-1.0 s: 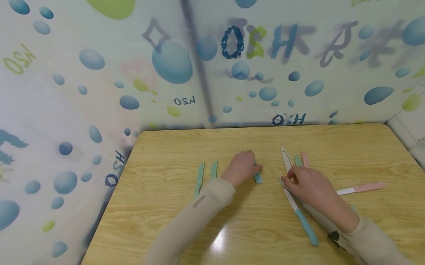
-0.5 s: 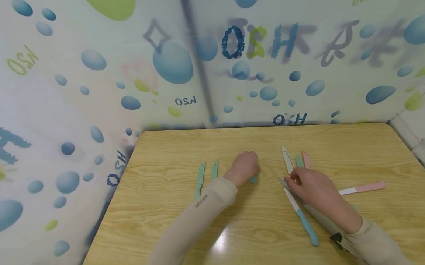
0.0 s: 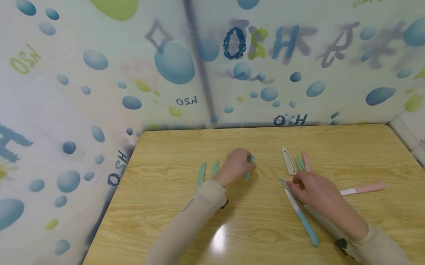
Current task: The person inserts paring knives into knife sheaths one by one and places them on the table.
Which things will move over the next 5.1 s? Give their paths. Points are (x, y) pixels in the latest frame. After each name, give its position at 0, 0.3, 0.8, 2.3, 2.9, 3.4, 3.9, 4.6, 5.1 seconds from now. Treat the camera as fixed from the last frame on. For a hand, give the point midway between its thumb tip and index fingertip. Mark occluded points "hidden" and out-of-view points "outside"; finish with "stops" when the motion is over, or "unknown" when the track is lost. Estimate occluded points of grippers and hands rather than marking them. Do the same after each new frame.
blue knife sheath: (249, 169) (244, 166) (240, 162) (230, 157) (231, 159) (233, 162) (235, 164) (236, 167) (238, 167)
blue-handled paring knife: (299, 213) (299, 213) (299, 213) (299, 213) (295, 206) (293, 196) (288, 191) (282, 189) (275, 191)
left hand: (247, 167) (245, 158) (241, 155) (228, 149) (228, 152) (229, 154) (230, 156) (232, 159) (232, 159)
right hand: (287, 186) (288, 190) (292, 200) (294, 218) (291, 211) (286, 198) (280, 192) (277, 193) (269, 194)

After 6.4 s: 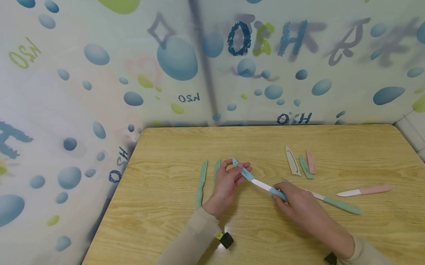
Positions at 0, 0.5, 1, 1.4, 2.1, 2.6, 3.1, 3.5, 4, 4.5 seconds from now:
blue knife sheath: (244, 171) (244, 171) (247, 173) (247, 173) (248, 173) (249, 173) (250, 174) (251, 174) (244, 173) (234, 166)
blue-handled paring knife: (274, 191) (273, 191) (272, 190) (271, 190) (270, 188) (267, 186) (265, 186) (266, 187) (260, 188) (243, 188)
left hand: (236, 163) (237, 163) (239, 165) (239, 164) (241, 164) (242, 164) (243, 166) (244, 167) (236, 163) (228, 154)
right hand: (269, 194) (268, 193) (267, 193) (266, 192) (264, 191) (263, 189) (261, 188) (262, 189) (261, 194) (270, 191)

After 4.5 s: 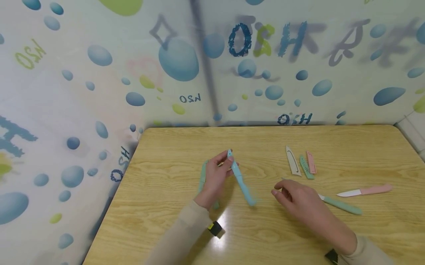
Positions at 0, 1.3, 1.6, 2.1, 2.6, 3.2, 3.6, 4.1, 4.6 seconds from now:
blue-handled paring knife: (243, 187) (232, 190) stops
left hand: (229, 154) (229, 161) (230, 163) (230, 161) (231, 153) (226, 156) (218, 159) stops
right hand: (270, 191) (275, 193) (277, 193) (284, 192) (306, 192) (299, 171) (292, 167) stops

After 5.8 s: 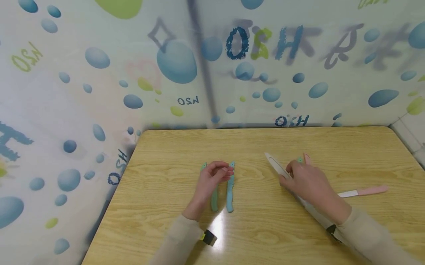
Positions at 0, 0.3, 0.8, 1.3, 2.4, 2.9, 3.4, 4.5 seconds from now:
cream knife sheath: (278, 167) (272, 172) (261, 179) (255, 181) (240, 174) (235, 173) (234, 173) (230, 172)
cream-handled steel knife: (310, 209) (310, 209) (310, 209) (310, 209) (310, 209) (311, 209) (310, 209) (296, 199)
left hand: (224, 167) (230, 166) (242, 168) (247, 171) (231, 164) (227, 163) (225, 163) (220, 161)
right hand: (282, 176) (276, 182) (266, 188) (259, 189) (297, 199) (310, 215) (310, 215) (289, 204)

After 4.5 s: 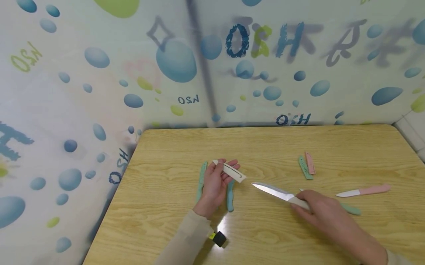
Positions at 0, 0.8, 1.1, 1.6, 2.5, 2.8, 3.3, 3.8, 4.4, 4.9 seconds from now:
cream knife sheath: (230, 172) (231, 172) (234, 173) (237, 173) (239, 174) (240, 174) (242, 175) (244, 176) stops
cream-handled steel knife: (294, 200) (287, 198) (284, 198) (280, 197) (272, 195) (271, 195) (269, 194) (267, 194) stops
left hand: (220, 160) (221, 160) (223, 161) (226, 161) (228, 163) (229, 163) (231, 164) (233, 165) stops
right hand: (290, 204) (282, 201) (281, 201) (277, 200) (268, 198) (267, 198) (265, 197) (264, 197) stops

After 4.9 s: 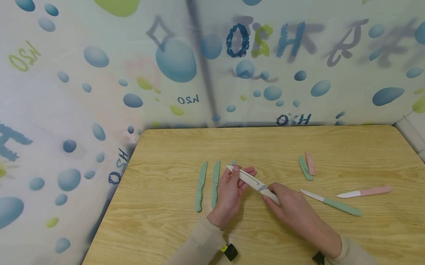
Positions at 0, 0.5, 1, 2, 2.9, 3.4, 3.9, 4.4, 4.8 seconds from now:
cream-handled steel knife: (266, 193) (266, 192) (264, 192) (255, 194) (250, 191) stops
green knife sheath: (305, 169) (305, 169) (305, 169) (305, 169) (305, 169) (305, 169) (304, 168) (281, 173) (280, 174)
pink knife sheath: (311, 163) (311, 163) (311, 163) (311, 163) (311, 163) (311, 163) (311, 163) (301, 168) (300, 169)
left hand: (236, 166) (236, 167) (235, 167) (203, 157) (200, 159) (209, 156) (210, 158) (232, 158) (261, 158)
right hand: (262, 196) (261, 195) (260, 194) (252, 199) (251, 194) (305, 179) (305, 182) (282, 185) (290, 184)

